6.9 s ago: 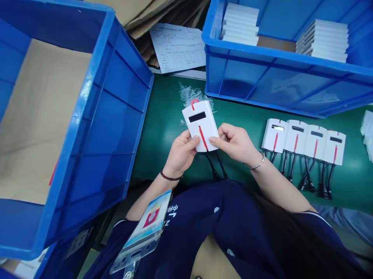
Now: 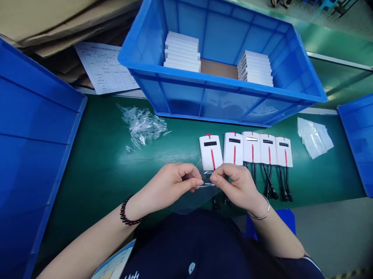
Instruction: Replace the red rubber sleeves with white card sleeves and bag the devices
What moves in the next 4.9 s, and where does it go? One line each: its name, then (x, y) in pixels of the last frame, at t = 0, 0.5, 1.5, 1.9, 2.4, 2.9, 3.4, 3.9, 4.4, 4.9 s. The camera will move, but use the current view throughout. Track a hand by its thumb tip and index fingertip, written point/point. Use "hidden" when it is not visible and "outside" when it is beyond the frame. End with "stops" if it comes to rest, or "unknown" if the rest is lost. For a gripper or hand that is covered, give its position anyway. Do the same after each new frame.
clear plastic bag: (197, 194) (198, 197) (198, 179) (199, 175) (198, 172) (196, 170) (193, 169) (193, 173) (192, 177) (188, 171)
left hand: (203, 180)/(198, 187) (203, 181)/(201, 193) (194, 170)/(195, 176) (200, 177)/(193, 181) (189, 170)/(189, 177) (190, 171)/(187, 177) (186, 167)/(185, 172) (188, 169)/(192, 171) (188, 170)/(192, 164) (181, 174)/(180, 163)
right hand: (211, 176)/(215, 185) (203, 178)/(213, 186) (207, 172)/(207, 155) (206, 172)/(210, 161) (200, 171)/(206, 171) (202, 166)/(202, 165) (204, 171)/(200, 170) (199, 174)/(200, 176) (196, 178)/(204, 177) (202, 170)/(200, 174)

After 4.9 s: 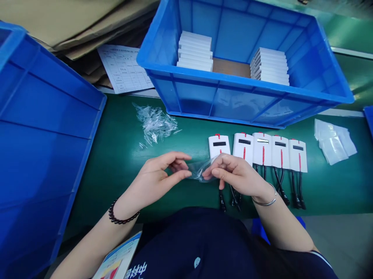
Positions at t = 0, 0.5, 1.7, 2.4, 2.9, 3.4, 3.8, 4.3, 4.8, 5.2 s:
white-sleeved device with red stripe and black cables: (298, 156) (298, 156) (302, 157) (357, 168) (331, 145) (228, 139) (316, 112) (231, 163) (219, 161) (207, 165)
clear plastic bag: (198, 170) (190, 162) (197, 174) (204, 187) (211, 199) (190, 225) (185, 167) (151, 135) (140, 138) (134, 140)
left hand: (190, 173)/(190, 162) (174, 157)/(175, 159) (198, 173)/(193, 172) unknown
right hand: (212, 171)/(209, 174) (218, 170)/(204, 161) (294, 181)/(301, 179) (331, 195)/(309, 197) (251, 190)/(263, 177) (219, 187)/(229, 176) (217, 155)/(237, 158) (227, 187)/(231, 172) (223, 183)/(227, 185) (218, 187)/(223, 188)

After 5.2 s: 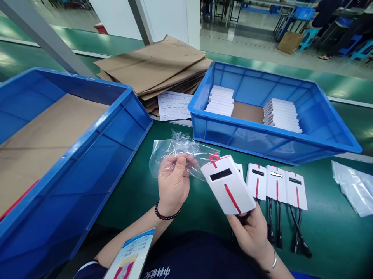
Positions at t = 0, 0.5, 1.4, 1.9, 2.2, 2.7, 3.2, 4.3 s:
white-sleeved device with red stripe and black cables: (228, 185) (226, 184) (224, 188) (225, 190) (227, 189) (237, 184) (233, 183) (234, 181)
clear plastic bag: (183, 159) (193, 152) (199, 149) (201, 144) (208, 140) (224, 141) (225, 163) (233, 179)
left hand: (186, 156)/(184, 159) (201, 166)/(190, 151) (213, 163)/(205, 152) (217, 164)/(210, 150) (223, 173)/(214, 154) (226, 172)/(230, 164) (249, 207)/(253, 187) (244, 181)/(236, 170)
right hand: (233, 210)/(238, 212) (227, 215)/(233, 214) (228, 217)/(229, 219) (229, 217)/(231, 221) (232, 217)/(235, 221) (237, 213)/(237, 204) (237, 212)/(230, 203) (232, 207)/(235, 204)

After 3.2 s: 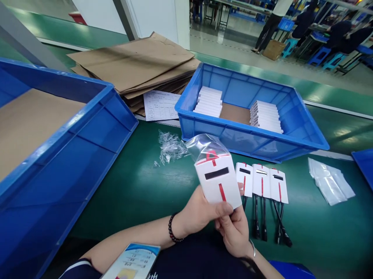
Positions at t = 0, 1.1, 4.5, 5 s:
white-sleeved device with red stripe and black cables: (219, 183) (220, 180) (335, 218) (335, 218)
clear plastic bag: (212, 164) (220, 178) (338, 221) (338, 221)
small stack of clear plastic bags: hidden hidden (274, 167) (175, 171)
left hand: (233, 205)/(238, 185) (229, 180)/(222, 170) (153, 143)/(154, 137) (157, 167)/(160, 168)
right hand: (223, 211)/(218, 202) (219, 206)/(222, 203) (312, 166)/(306, 173) (155, 179)/(159, 176)

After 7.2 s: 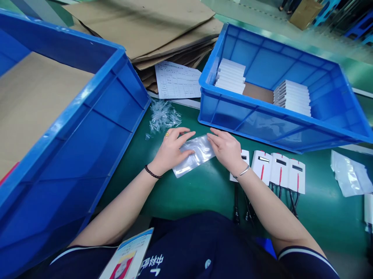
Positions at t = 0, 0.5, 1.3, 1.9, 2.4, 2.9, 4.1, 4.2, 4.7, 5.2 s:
small stack of clear plastic bags: (193, 156) (196, 155) (205, 155) stops
clear plastic bag: hidden (235, 148) (226, 203) (229, 204) (229, 200) (231, 190) (233, 191) (227, 189) (232, 188) (221, 159)
left hand: (193, 149)/(195, 135) (193, 168)/(201, 138) (236, 183)/(230, 188) (239, 193)/(231, 193) (235, 180)/(233, 190) (239, 198)/(230, 189) (233, 182)/(232, 188) (231, 177)/(232, 185) (225, 171)/(224, 163) (230, 158)/(223, 159)
right hand: (210, 138)/(206, 136) (254, 134)/(246, 140) (250, 180)/(250, 191) (240, 185)/(248, 195) (237, 189)/(245, 192) (235, 187)/(243, 197) (232, 191)/(231, 186) (229, 196)/(230, 190) (244, 172)/(244, 173) (247, 179)/(251, 177)

